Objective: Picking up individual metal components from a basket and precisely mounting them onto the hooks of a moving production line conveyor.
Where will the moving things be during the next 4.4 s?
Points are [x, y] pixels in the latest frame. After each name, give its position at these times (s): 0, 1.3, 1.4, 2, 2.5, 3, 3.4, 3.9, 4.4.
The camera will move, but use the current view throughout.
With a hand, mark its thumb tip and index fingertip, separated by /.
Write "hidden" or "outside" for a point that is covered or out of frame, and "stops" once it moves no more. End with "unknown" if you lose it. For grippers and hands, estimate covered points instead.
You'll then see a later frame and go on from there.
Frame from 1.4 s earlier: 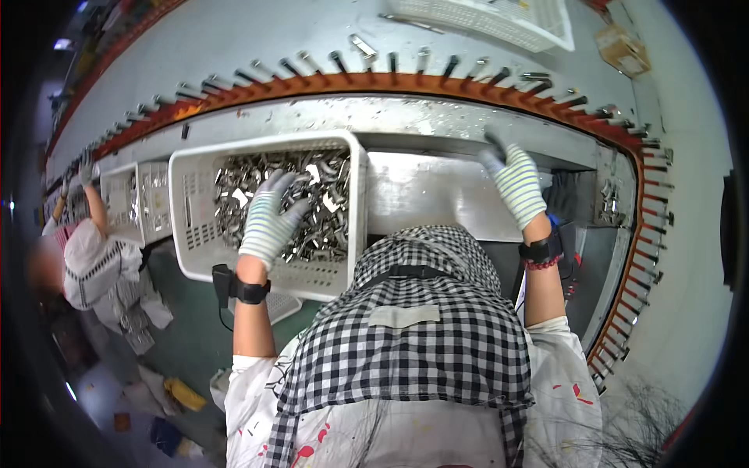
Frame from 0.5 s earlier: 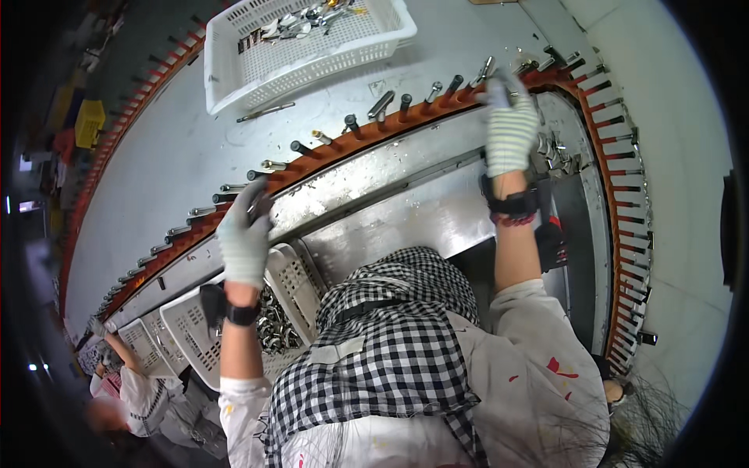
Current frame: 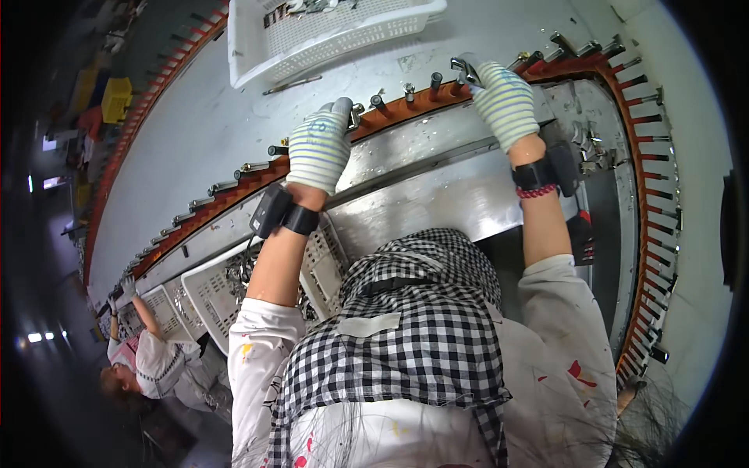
bunch of curved chrome handles: [355, 115] [305, 246] [292, 268] [244, 339] [248, 335] hidden hidden hidden hidden
bunch of curved chrome handles: [466, 71] [360, 135] [327, 198] [262, 304] hidden hidden hidden hidden hidden
bunch of curved chrome handles: hidden hidden hidden hidden hidden hidden hidden [370, 77] [328, 95]
left hand: [344, 126]/[343, 112] [313, 253]/[315, 237] [298, 273]/[296, 249] [249, 342]/[239, 325] [253, 339]/[244, 324] [281, 318]/[270, 304] [305, 330]/[303, 321] [301, 325]/[301, 319] [300, 325]/[300, 316]
right hand: [470, 78]/[466, 59] [352, 143]/[350, 114] [323, 213]/[321, 185] [259, 321]/[260, 295] [271, 331]/[251, 298] [313, 324]/[307, 309] [340, 138]/[360, 100] [312, 107]/[307, 90] [324, 110]/[334, 93]

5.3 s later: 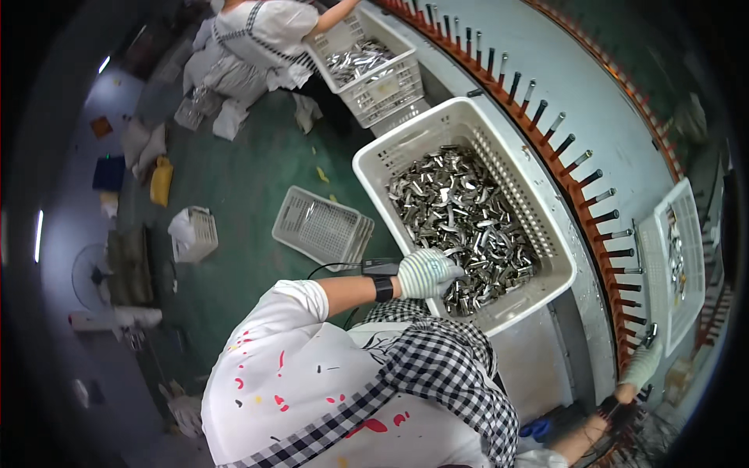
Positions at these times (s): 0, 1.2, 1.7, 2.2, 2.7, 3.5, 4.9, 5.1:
bunch of curved chrome handles: [650, 336] [518, 311] [507, 291] [522, 296] hidden hidden hidden hidden
curved chrome handle: hidden [501, 289] [484, 264] [502, 276] hidden hidden hidden hidden
left hand: [450, 281]/[460, 272] [494, 297]/[504, 281] [478, 272]/[494, 250] [492, 279]/[502, 263] [523, 234]/[536, 218] [625, 256]/[627, 253] [523, 274]/[526, 248] [517, 265]/[522, 249]
right hand: [645, 340]/[650, 328] [509, 309]/[514, 299] [497, 295]/[503, 279] [506, 297]/[521, 274] [482, 289]/[498, 273] [485, 302]/[490, 290] [502, 283]/[510, 269] [529, 288]/[538, 275]

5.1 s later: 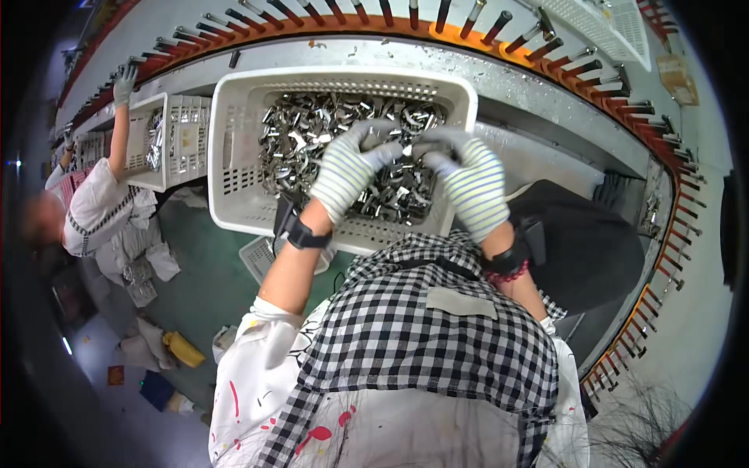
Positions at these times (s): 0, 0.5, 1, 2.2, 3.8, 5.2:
curved chrome handle: [428, 147] [445, 123] hidden hidden hidden hidden
left hand: [397, 150]/[389, 127] [337, 68]/[333, 48] outside [370, 212]/[376, 180] [365, 208]/[367, 189] [366, 227]/[374, 210]
right hand: [431, 157]/[425, 137] [452, 138]/[463, 91] [426, 162]/[425, 130] [544, 21]/[541, 8] [566, 14]/outside [523, 14]/[533, 10]

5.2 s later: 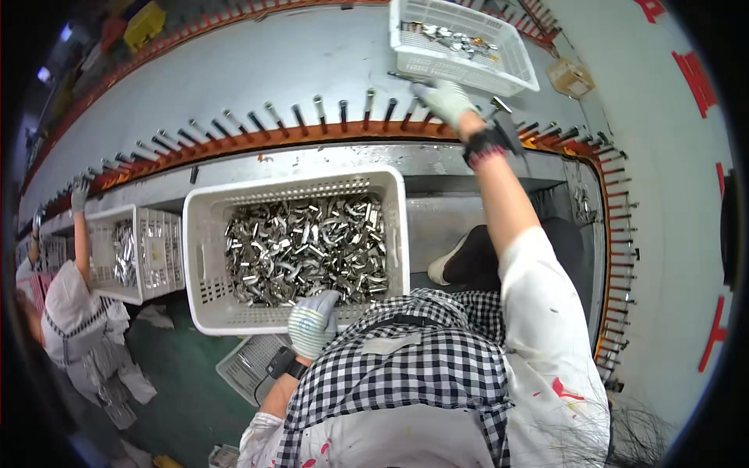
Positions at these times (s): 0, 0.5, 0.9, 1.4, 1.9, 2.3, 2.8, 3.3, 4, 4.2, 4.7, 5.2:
curved chrome handle: hidden [460, 96] [376, 202] [359, 261] [362, 238] [363, 233] hidden hidden hidden hidden hidden hidden
curved chrome handle: hidden hidden hidden [349, 266] [339, 257] [341, 252] hidden hidden hidden hidden hidden hidden
curved chrome handle: hidden hidden hidden hidden hidden hidden [375, 91] [375, 91] [375, 91] [421, 94] hidden hidden
left hand: [329, 314]/[331, 296] [329, 308]/[332, 291] [333, 295]/[331, 276] [352, 273]/[344, 245] [339, 267]/[332, 252] [337, 260]/[329, 244] [346, 144]/[338, 118] [374, 102]/[364, 95] [396, 175]/[408, 158] [427, 105]/[424, 89] [470, 104]/[477, 102] [386, 196]/[388, 186]
right hand: [410, 94]/[418, 86] [453, 97]/[457, 94] [385, 208]/[371, 193] [357, 272]/[350, 252] [374, 238]/[359, 230] [375, 234]/[359, 222] [362, 258]/[352, 252] [361, 267]/[356, 266] [356, 277]/[350, 275] [352, 275]/[346, 274] [344, 285]/[339, 281] [336, 284]/[330, 282]

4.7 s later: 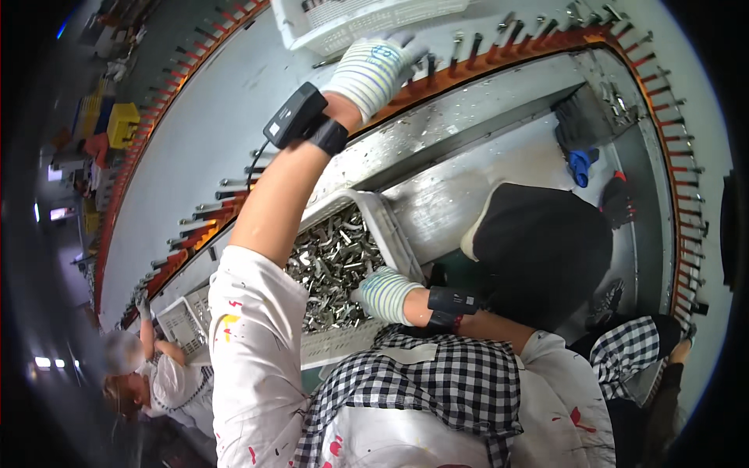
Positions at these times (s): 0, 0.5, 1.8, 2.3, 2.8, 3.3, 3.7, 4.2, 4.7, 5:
left hand: [415, 62]/[423, 54] [360, 228]/[364, 209] [437, 77]/[450, 68] [448, 87]/[448, 60] [447, 61]/[434, 50] [492, 47]/[481, 33] [470, 70]/[487, 71] [381, 228]/[387, 198] [470, 39]/[463, 41] [511, 63]/[510, 52]
right hand: [371, 303]/[368, 298] [364, 305]/[359, 303] [358, 309]/[354, 304] [363, 309]/[357, 304] [353, 313]/[349, 308] [340, 310]/[343, 310] [342, 308]/[338, 306] [355, 310]/[349, 306] [347, 314]/[347, 310] [354, 313]/[354, 309]

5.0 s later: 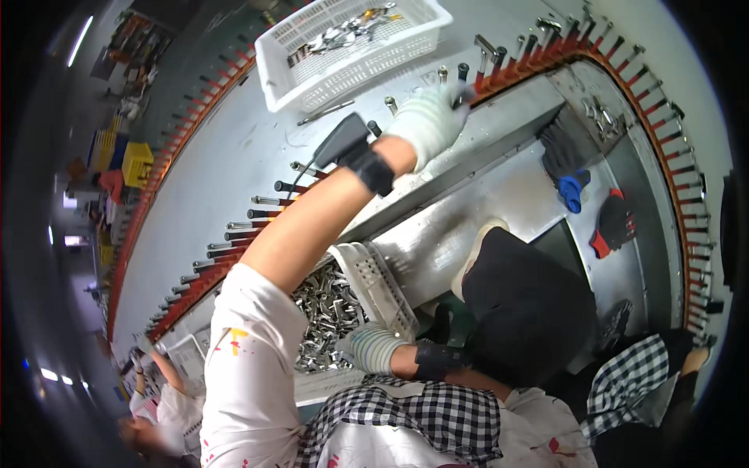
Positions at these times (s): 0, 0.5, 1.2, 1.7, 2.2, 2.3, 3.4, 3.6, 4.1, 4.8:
curved chrome handle: hidden hidden [362, 292] [358, 286] [344, 314] [349, 317] hidden hidden hidden hidden
left hand: [470, 104]/[470, 93] [445, 90]/[451, 79] [366, 300]/[346, 270] [348, 312]/[339, 296] [338, 337]/[326, 313] [335, 339]/[327, 319] [360, 367]/[352, 354] [375, 348]/[368, 334] [378, 339]/[371, 331] [364, 345]/[357, 337]
right hand: [348, 354]/[348, 350] [348, 356]/[346, 350] [370, 288]/[355, 272] [368, 285]/[360, 275] [351, 313]/[341, 303] [356, 315]/[344, 306] [335, 150]/[338, 141] [361, 114]/[372, 116] [365, 250]/[342, 229] [334, 120]/[334, 94]

